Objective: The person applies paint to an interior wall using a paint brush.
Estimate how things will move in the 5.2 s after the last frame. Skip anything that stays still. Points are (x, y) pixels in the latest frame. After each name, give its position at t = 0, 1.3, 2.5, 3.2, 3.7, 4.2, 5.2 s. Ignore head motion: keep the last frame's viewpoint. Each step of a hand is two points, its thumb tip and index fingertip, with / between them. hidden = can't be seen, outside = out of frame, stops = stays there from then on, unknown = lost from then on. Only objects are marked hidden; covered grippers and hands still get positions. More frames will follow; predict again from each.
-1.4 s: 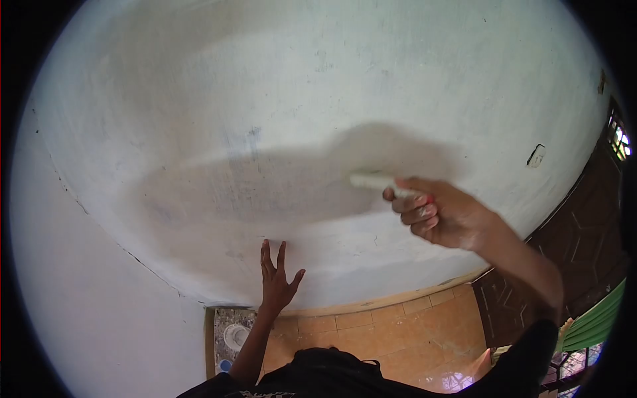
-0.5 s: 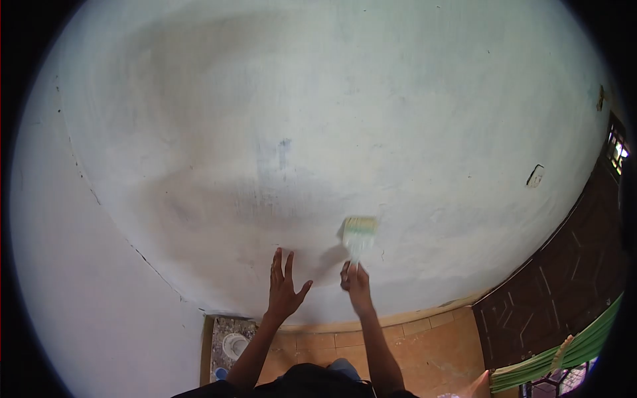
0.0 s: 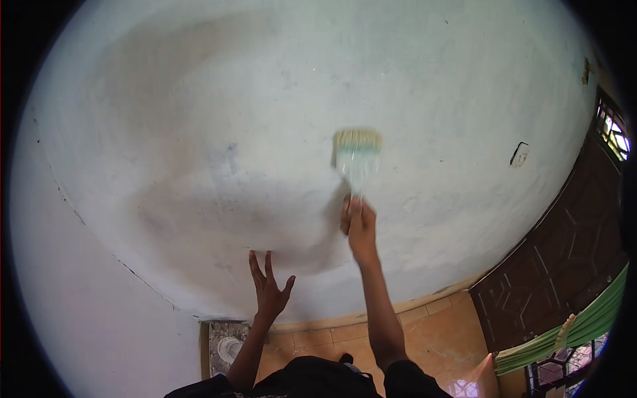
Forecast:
wide paint brush: (357, 165) (369, 238) (385, 252) (396, 243) (390, 249) (382, 261) (419, 233)
left hand: (292, 277)/(268, 252) (327, 274)/(307, 248) (356, 275)/(335, 252) (355, 277)/(337, 248) unknown
right hand: (357, 196)/(345, 213) (374, 258)/(366, 269) (390, 268)/(385, 280) (399, 258)/(392, 273) (393, 267)/(386, 281) (387, 277)/(382, 292) (421, 249)/(416, 261)

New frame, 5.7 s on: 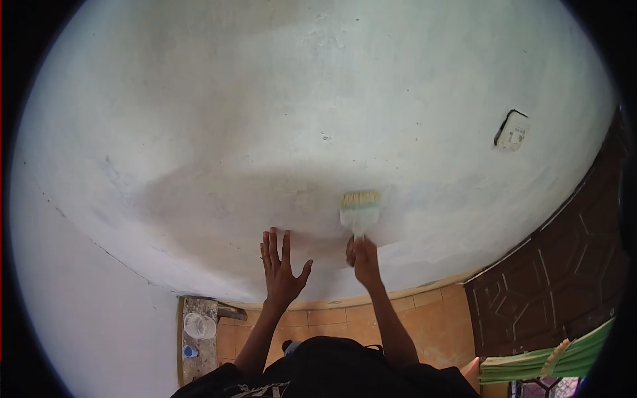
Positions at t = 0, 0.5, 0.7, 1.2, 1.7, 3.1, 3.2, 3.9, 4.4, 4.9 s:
wide paint brush: (359, 216) (377, 204) (358, 247) (369, 230) (381, 194) (338, 248) (353, 230) (352, 211) (365, 207) (393, 202)
right hand: (358, 236)/(352, 251) (376, 228)/(369, 243) (359, 263)/(354, 276) (369, 249)/(363, 261) (377, 228)/(363, 232) (337, 270)/(330, 281) (347, 258)/(336, 262) (347, 237)/(339, 251) (359, 236)/(346, 249) (388, 229)/(374, 242)

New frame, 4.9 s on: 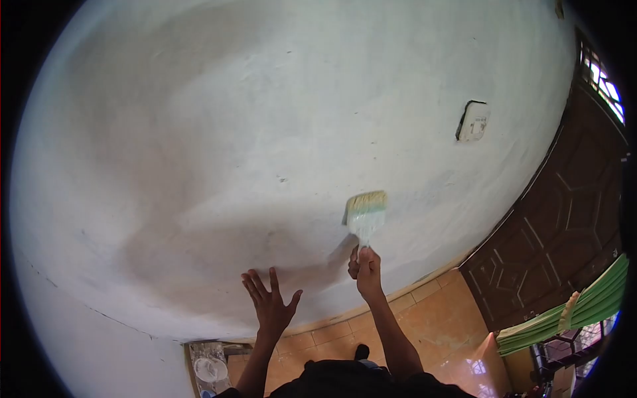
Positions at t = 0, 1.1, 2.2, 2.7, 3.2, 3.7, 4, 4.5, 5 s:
wide paint brush: (365, 219) (370, 229) (381, 252) (375, 238) (378, 224) (383, 220) (394, 238) (393, 243) (405, 240)
left hand: (298, 292)/(270, 268) (346, 266)/(311, 243) (347, 270)/(317, 247) (344, 271)/(317, 246) (339, 277)/(316, 249) (340, 277)/(319, 250) (340, 278)/(321, 251) (344, 276)/(328, 250) (346, 275)/(328, 249)
right hand: (366, 247)/(355, 262) (376, 247)/(369, 255) (390, 267)/(387, 278) (381, 258)/(375, 267) (379, 248)/(373, 261) (382, 244)/(375, 259) (390, 264)/(384, 278) (399, 264)/(390, 278) (411, 262)/(405, 277)

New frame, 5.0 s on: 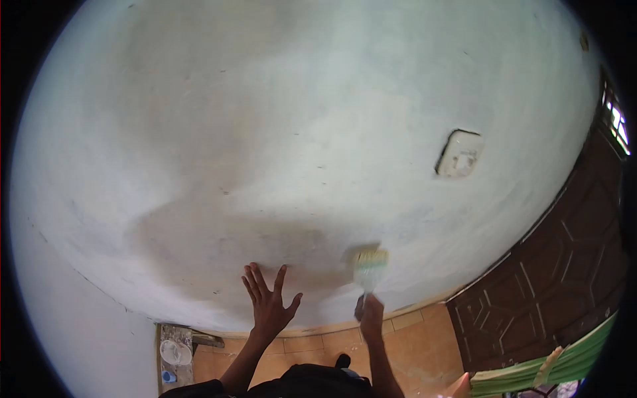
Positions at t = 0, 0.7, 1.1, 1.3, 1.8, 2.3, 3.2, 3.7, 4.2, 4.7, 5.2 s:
wide paint brush: (369, 272) (397, 235) (399, 244) (385, 251) (387, 251) (389, 248) (392, 242) (386, 259) (388, 264) (393, 259) (412, 252)
left hand: (299, 295)/(282, 265) (346, 313)/(339, 284) (347, 304)/(336, 275) (352, 297)/(339, 265) (355, 292)/(336, 261) (359, 289)/(336, 261) (361, 294)/(342, 262) (341, 301)/(325, 268) (338, 303)/(328, 270) (340, 302)/(332, 270) (340, 308)/(344, 287)
right hand: (370, 296)/(362, 309) (397, 261)/(386, 274) (399, 266)/(386, 280) (384, 271)/(377, 280) (388, 268)/(381, 277) (394, 263)/(383, 275) (399, 263)/(387, 279) (388, 277)/(378, 291) (382, 285)/(380, 297) (389, 280)/(382, 295) (407, 276)/(393, 289)

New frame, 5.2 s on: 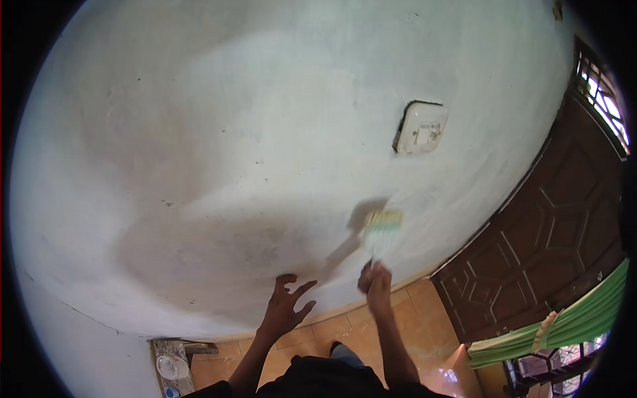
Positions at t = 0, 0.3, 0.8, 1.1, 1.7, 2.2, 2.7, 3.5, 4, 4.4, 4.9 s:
wide paint brush: (381, 237) (365, 244) (373, 221) (368, 238) (384, 215) (411, 214) (410, 216) (381, 258) (370, 251) (375, 221) (356, 234)
left hand: (314, 304)/(314, 282) (316, 307)/(316, 283) (333, 302)/(333, 282) (320, 284)/(318, 271) (343, 276)/(327, 252) (348, 273)/(330, 251) (365, 275)/(358, 248) (361, 274)/(349, 248) (353, 277)/(348, 255) (327, 281)/(324, 262) (321, 290)/(320, 270)
right hand: (378, 263)/(366, 278) (362, 266)/(355, 280) (373, 245)/(360, 247) (375, 260)/(367, 273) (395, 238)/(385, 250) (418, 233)/(406, 243) (420, 236)/(411, 251) (390, 275)/(387, 289) (377, 270)/(375, 282) (373, 246)/(368, 258) (350, 254)/(344, 266)

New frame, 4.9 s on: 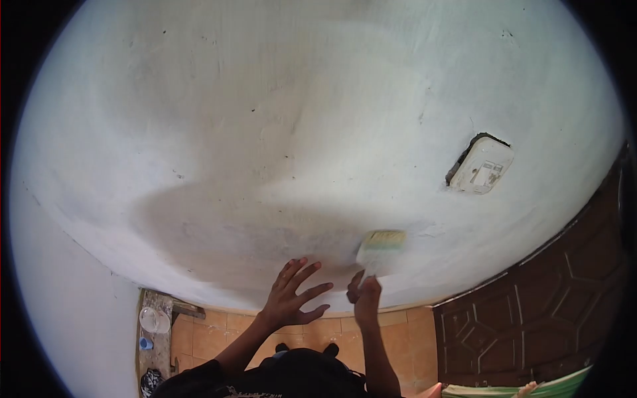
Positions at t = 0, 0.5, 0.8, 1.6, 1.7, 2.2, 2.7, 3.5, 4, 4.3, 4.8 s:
wide paint brush: (377, 254) (374, 260) (389, 266) (358, 279) (366, 280) (381, 276) (391, 273) (385, 274) (401, 278) (422, 255) (414, 264)
left hand: (323, 302)/(329, 283) (316, 311)/(315, 292) (304, 313)/(301, 290) (314, 309)/(317, 289) (314, 306)/(316, 287) (340, 303)/(343, 285) (358, 299)/(361, 282) (357, 294)/(360, 275) (369, 293)/(367, 271) (381, 290)/(383, 265) (386, 286)/(385, 257)
right hand: (365, 273)/(354, 283) (364, 283)/(350, 294) (377, 290)/(359, 300) (353, 298)/(341, 310) (359, 303)/(345, 313) (376, 299)/(364, 311) (393, 298)/(380, 309) (387, 293)/(379, 306) (401, 295)/(390, 310) (419, 275)/(408, 287) (415, 280)/(403, 290)

